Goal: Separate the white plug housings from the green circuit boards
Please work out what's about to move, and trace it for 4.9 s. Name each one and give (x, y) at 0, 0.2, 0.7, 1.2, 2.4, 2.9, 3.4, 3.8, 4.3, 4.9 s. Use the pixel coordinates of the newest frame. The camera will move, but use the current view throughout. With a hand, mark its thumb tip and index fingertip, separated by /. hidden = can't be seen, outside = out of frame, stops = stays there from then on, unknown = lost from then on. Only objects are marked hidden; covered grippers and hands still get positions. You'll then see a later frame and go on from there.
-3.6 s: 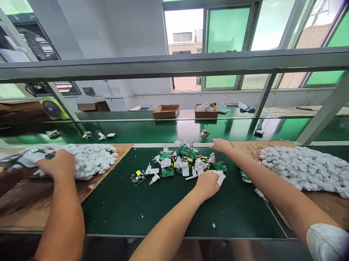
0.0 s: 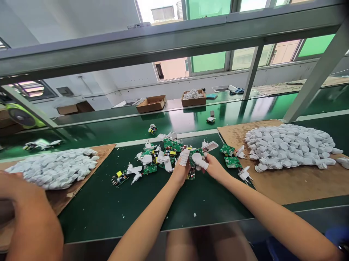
green circuit board with white plug: (197, 154) (199, 156) (198, 156) (198, 155) (158, 126) stops
left hand: (189, 150)/(195, 149) (193, 154)/(196, 152) (196, 156)/(197, 152) (198, 158)/(198, 155) (195, 154)/(196, 152) (199, 157)/(198, 153) (198, 157)/(198, 153) (202, 159)/(200, 154) (201, 159)/(198, 153) (197, 161)/(194, 151)
right hand: (192, 161)/(195, 160) (190, 165)/(196, 161) (191, 165)/(197, 163) (196, 157)/(200, 162) (218, 154)/(219, 157) (252, 153)/(251, 156) (253, 154)/(250, 155) (254, 163)/(250, 163) (231, 140)/(226, 137) (200, 159)/(196, 151)

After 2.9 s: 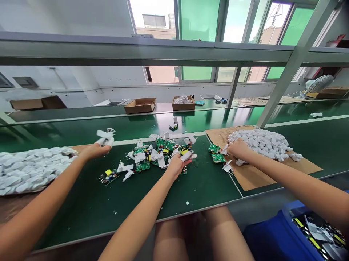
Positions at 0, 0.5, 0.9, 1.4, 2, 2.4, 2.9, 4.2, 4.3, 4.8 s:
green circuit board with white plug: (185, 153) (185, 150) (188, 150) (184, 150) (189, 147) (192, 151) (185, 150) (192, 148) (190, 146) (184, 139)
left hand: (192, 152)/(190, 150) (191, 153)/(191, 150) (194, 154)/(192, 150) (193, 154)/(190, 151) (189, 158)/(186, 149) (190, 160)/(189, 151) (177, 145)/(181, 145) (186, 149)/(191, 154) (187, 149)/(192, 154) (176, 145)/(185, 145)
right hand: (233, 151)/(233, 153) (234, 151)/(232, 152) (235, 158)/(232, 159) (218, 138)/(214, 136) (192, 154)/(188, 148) (193, 156)/(187, 152) (192, 159)/(192, 154) (193, 159)/(191, 154) (193, 158)/(191, 151) (188, 145)/(189, 135)

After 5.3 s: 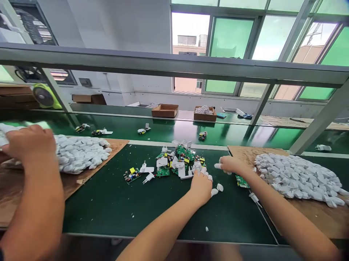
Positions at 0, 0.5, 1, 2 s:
green circuit board with white plug: hidden (199, 171) (204, 162) (209, 171)
left hand: (216, 191)/(213, 181) (204, 191)/(207, 181) (199, 155)/(202, 154) (220, 174)/(213, 166)
right hand: (218, 166)/(221, 168) (221, 169)/(217, 166) (226, 166)/(220, 158) (222, 169)/(218, 162)

